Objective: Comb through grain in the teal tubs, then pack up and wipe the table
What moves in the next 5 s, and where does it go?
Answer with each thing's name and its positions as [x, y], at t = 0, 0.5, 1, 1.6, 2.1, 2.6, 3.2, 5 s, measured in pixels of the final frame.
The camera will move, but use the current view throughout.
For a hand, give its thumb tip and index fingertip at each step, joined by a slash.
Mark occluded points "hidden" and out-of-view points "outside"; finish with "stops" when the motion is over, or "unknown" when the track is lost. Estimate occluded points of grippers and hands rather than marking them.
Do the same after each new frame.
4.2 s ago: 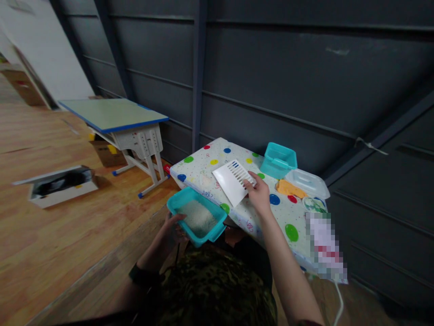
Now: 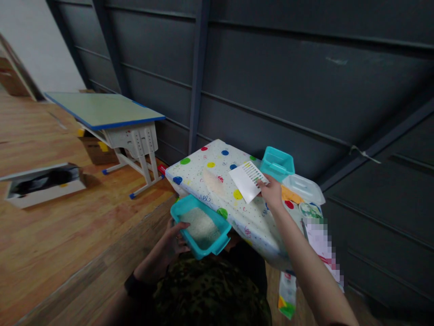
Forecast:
white plastic comb scraper: [248, 181] [246, 191] [244, 203] [240, 204] [247, 197] [239, 193] [237, 195] [227, 194]
teal tub of white rice: [201, 226] [203, 227] [203, 228] [203, 227] [202, 227] [197, 223] [197, 223] [193, 220]
left hand: [190, 224]/[183, 217] [191, 225]/[184, 217] [191, 227]/[184, 219] [191, 226]/[184, 219] [193, 224]/[182, 216] [187, 221]/[179, 214] [186, 220]/[179, 214] [184, 216]/[174, 211]

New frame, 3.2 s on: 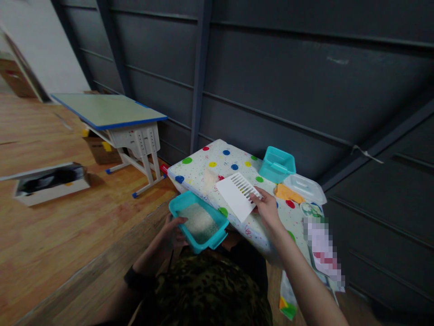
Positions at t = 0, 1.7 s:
white plastic comb scraper: [238, 195] [228, 193]
right hand: [248, 192]/[248, 189] [237, 190]/[236, 185]

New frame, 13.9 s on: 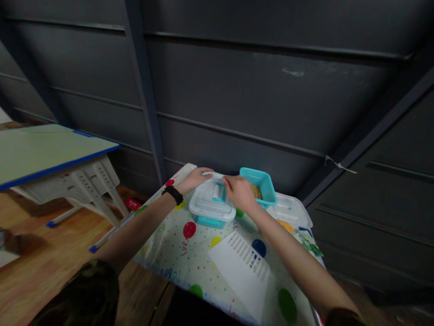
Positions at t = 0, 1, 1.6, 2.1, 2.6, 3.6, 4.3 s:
clear lid with teal handle: [213, 197] [215, 197] [215, 197] [212, 196] [214, 194] [217, 181] [217, 185]
left hand: [213, 174]/[213, 172] [207, 177]/[208, 173] [209, 222]/[207, 207] [202, 224]/[203, 222] [203, 225]/[203, 223] [204, 221]/[204, 217] [208, 217]/[207, 212]
right hand: [223, 180]/[222, 184] [216, 170]/[217, 174] [211, 180]/[213, 173] [212, 180]/[213, 174] [210, 218]/[205, 204] [217, 190]/[209, 186] [216, 198]/[209, 191]

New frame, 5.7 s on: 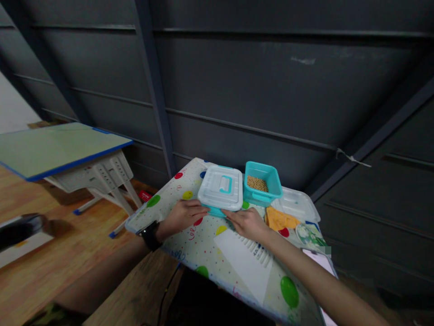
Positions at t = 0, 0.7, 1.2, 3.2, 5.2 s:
right hand: [231, 219]/[220, 211] [231, 215]/[224, 217] [237, 215]/[231, 216] [233, 239]/[224, 231] [308, 208]/[313, 215]

